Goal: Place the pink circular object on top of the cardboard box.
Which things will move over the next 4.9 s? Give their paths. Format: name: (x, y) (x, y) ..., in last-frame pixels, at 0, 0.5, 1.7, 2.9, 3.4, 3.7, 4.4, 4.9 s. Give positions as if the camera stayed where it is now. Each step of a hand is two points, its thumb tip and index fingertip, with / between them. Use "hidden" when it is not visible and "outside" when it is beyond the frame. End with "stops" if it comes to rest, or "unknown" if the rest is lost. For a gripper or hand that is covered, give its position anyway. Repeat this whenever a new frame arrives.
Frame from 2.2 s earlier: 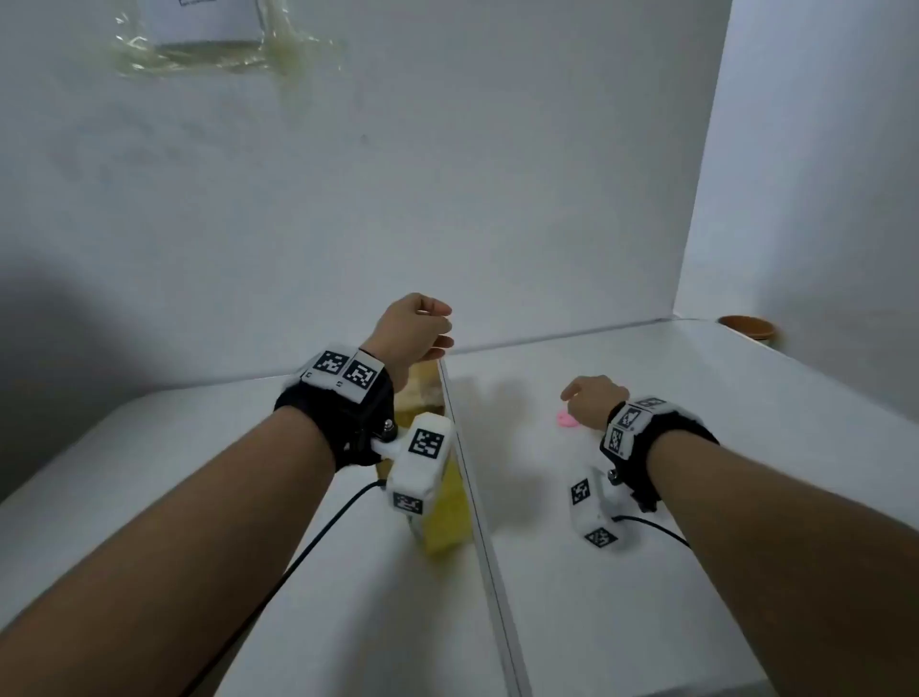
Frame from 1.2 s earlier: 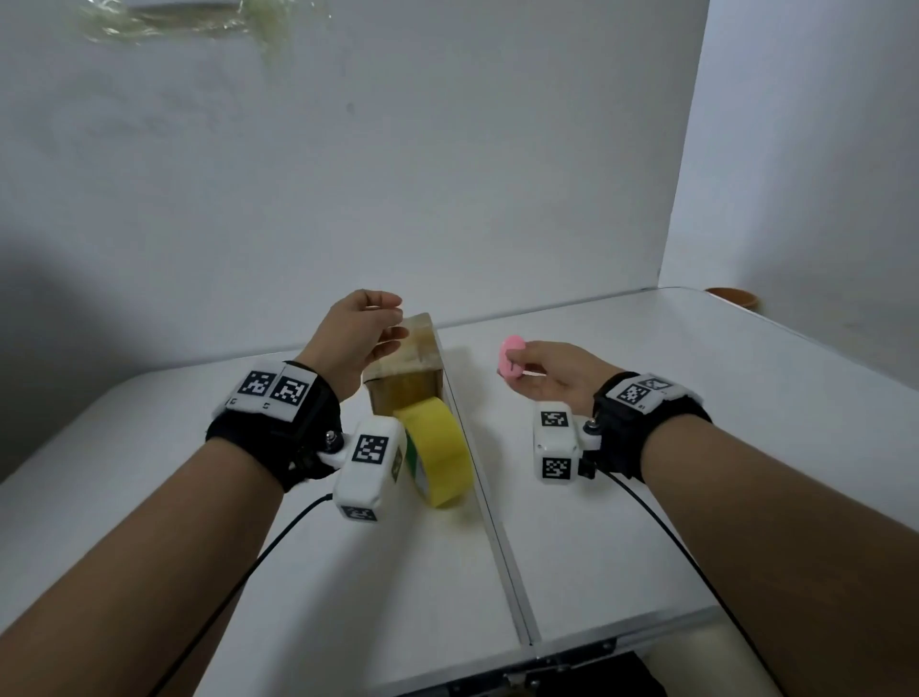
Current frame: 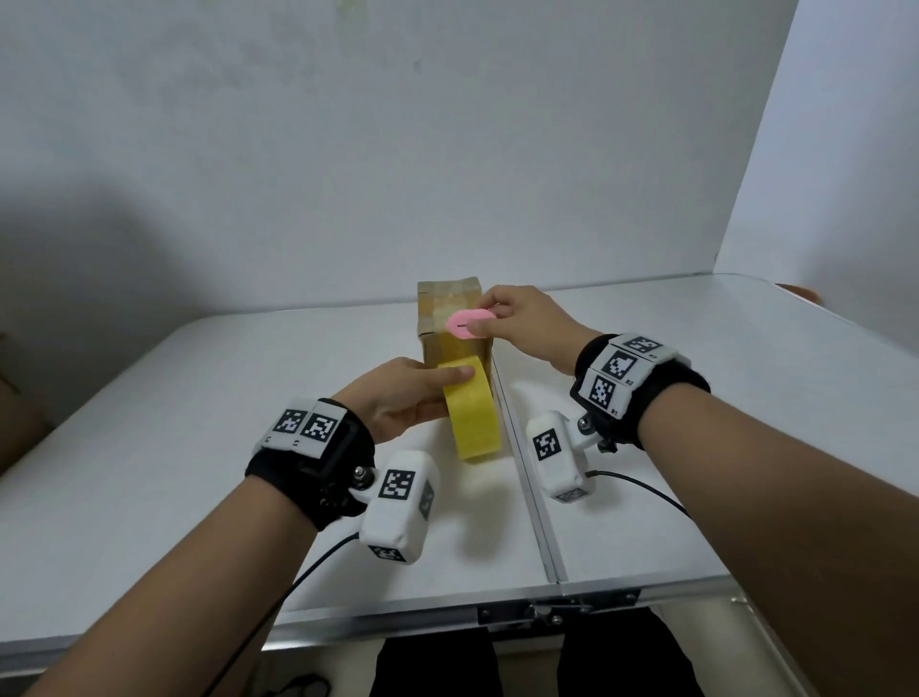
pink round cutter: (470, 323) (477, 332) (478, 348) (467, 355) (469, 358) (476, 359) (476, 359) (467, 315)
yellow tape roll: (471, 408) (473, 413) (453, 420) (453, 425) (453, 424) (452, 424) (449, 436) (404, 418)
left hand: (473, 373)/(473, 376) (483, 390)/(470, 360) (469, 386)/(473, 375) (470, 386)/(476, 384) (470, 386)/(478, 383) (470, 385)/(479, 382) (473, 395)/(477, 399) (422, 381)/(424, 379)
right hand: (469, 326)/(472, 318) (472, 335)/(465, 325) (471, 356)/(482, 345) (471, 367)/(469, 359) (479, 366)/(473, 366) (480, 362)/(479, 366) (482, 357)/(484, 363) (464, 318)/(464, 313)

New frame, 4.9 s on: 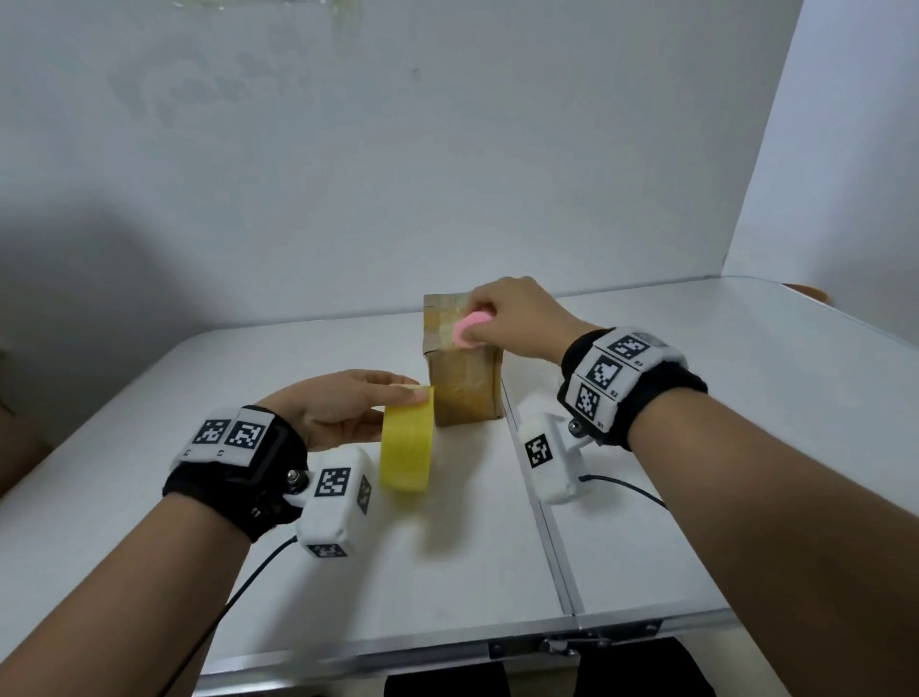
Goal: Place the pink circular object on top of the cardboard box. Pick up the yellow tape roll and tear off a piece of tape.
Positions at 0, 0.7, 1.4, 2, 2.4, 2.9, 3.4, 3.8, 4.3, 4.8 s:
pink round cutter: (471, 329) (456, 305) (470, 309) stops
yellow tape roll: (408, 438) (387, 408) (391, 395) (409, 403) (410, 400) (410, 402) (409, 400) (411, 402) (372, 380) (469, 417)
brown cardboard box: (464, 362) (464, 362) (464, 362) (465, 353) (466, 351) (466, 351) (467, 349) (468, 349) (475, 339) (475, 339)
left hand: (426, 399)/(428, 395) (398, 387)/(396, 364) (418, 341)/(397, 339) (456, 338)/(420, 343) (456, 340)/(422, 344) (457, 339)/(423, 343) (456, 337)/(424, 344) (456, 340)/(424, 345) (353, 330)/(363, 331) (474, 348)/(475, 326)
right hand: (468, 332)/(468, 325) (460, 295)/(456, 295) (471, 334)/(496, 300) (481, 382)/(463, 312) (490, 383)/(481, 304) (457, 381)/(485, 354) (491, 386)/(499, 373) (495, 389)/(507, 377) (522, 373)/(502, 355) (555, 351)/(531, 349)

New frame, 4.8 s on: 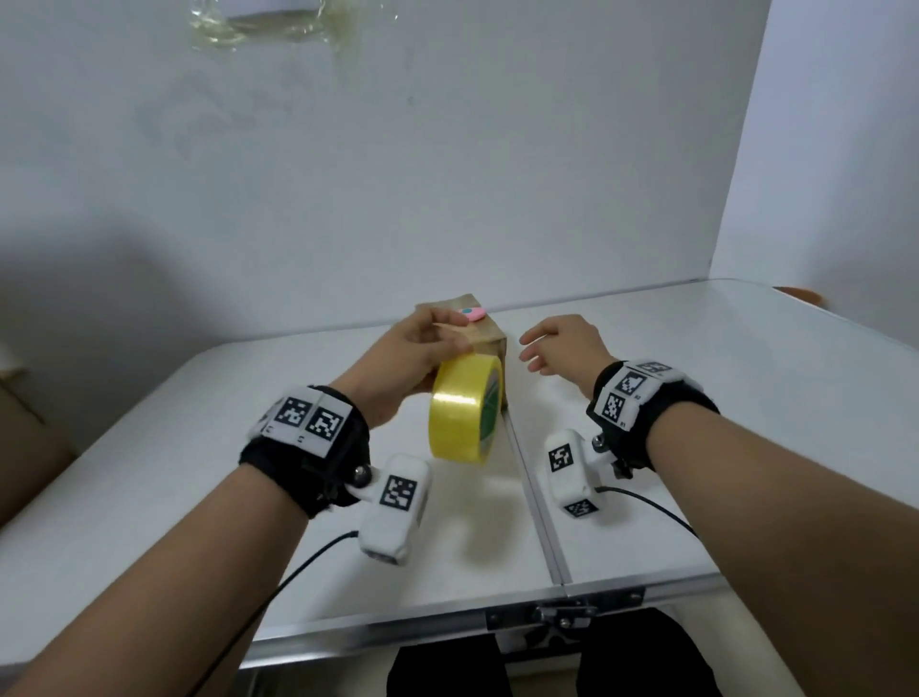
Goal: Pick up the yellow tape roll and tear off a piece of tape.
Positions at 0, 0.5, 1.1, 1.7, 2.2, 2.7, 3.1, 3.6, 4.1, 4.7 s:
yellow tape roll: (465, 408) (572, 382) (573, 390) (578, 392) stops
left hand: (468, 345)/(469, 325) (551, 339)/(545, 322) (558, 347)/(520, 314) (561, 358)/(542, 344) (562, 358)/(547, 347) (554, 342)/(541, 323) (548, 336)/(534, 322) (544, 338)/(556, 331) (551, 336)/(553, 334) (554, 336)/(556, 338)
right hand: (545, 349)/(524, 348) (566, 330)/(560, 345) (562, 345)/(563, 351) (564, 347)/(561, 352) (560, 331)/(562, 336) (574, 336)/(562, 337) (575, 335)/(564, 333) (573, 336)/(567, 314) (568, 348)/(561, 339) (565, 337)/(569, 340)

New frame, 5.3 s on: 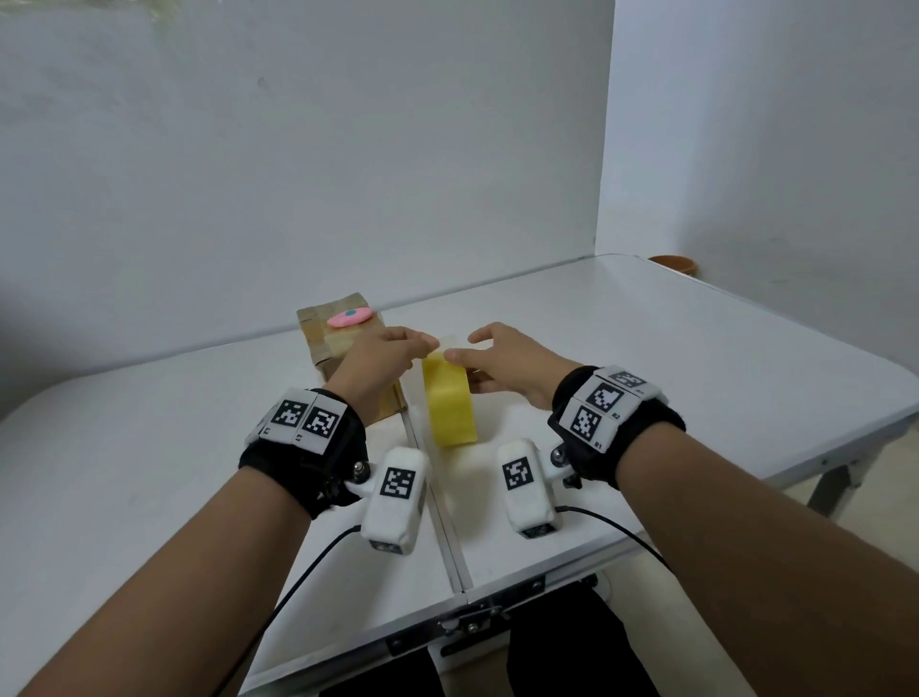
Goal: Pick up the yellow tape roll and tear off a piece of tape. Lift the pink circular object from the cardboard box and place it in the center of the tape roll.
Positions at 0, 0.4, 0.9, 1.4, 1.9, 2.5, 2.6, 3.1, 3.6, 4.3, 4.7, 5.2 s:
pink round cutter: (350, 316) (350, 316) (350, 316) (350, 316) hidden hidden hidden (335, 316) (330, 324) (383, 271) (515, 290) (504, 313)
yellow tape roll: (449, 398) (455, 401) (463, 411) (484, 373) (506, 333) stops
left hand: (433, 339)/(434, 343) (441, 352)/(432, 354) (447, 366)/(433, 363) (443, 353)/(446, 349) (405, 281)/(414, 274) (401, 278)/(413, 269) (380, 279)/(395, 269) (253, 320)/(260, 308) (247, 343)/(245, 331) (276, 305)/(286, 292) (400, 286)/(408, 274) (455, 288)/(462, 280)
right hand: (445, 352)/(466, 340) (453, 367)/(456, 347) (453, 361)/(452, 372) (456, 347)/(479, 350) (506, 332)/(509, 330) (482, 343)/(498, 339) (460, 327)/(482, 315) (334, 316)/(345, 302) (327, 328)/(337, 317) (396, 249)/(403, 283) (523, 283)/(525, 288) (506, 310)/(506, 312)

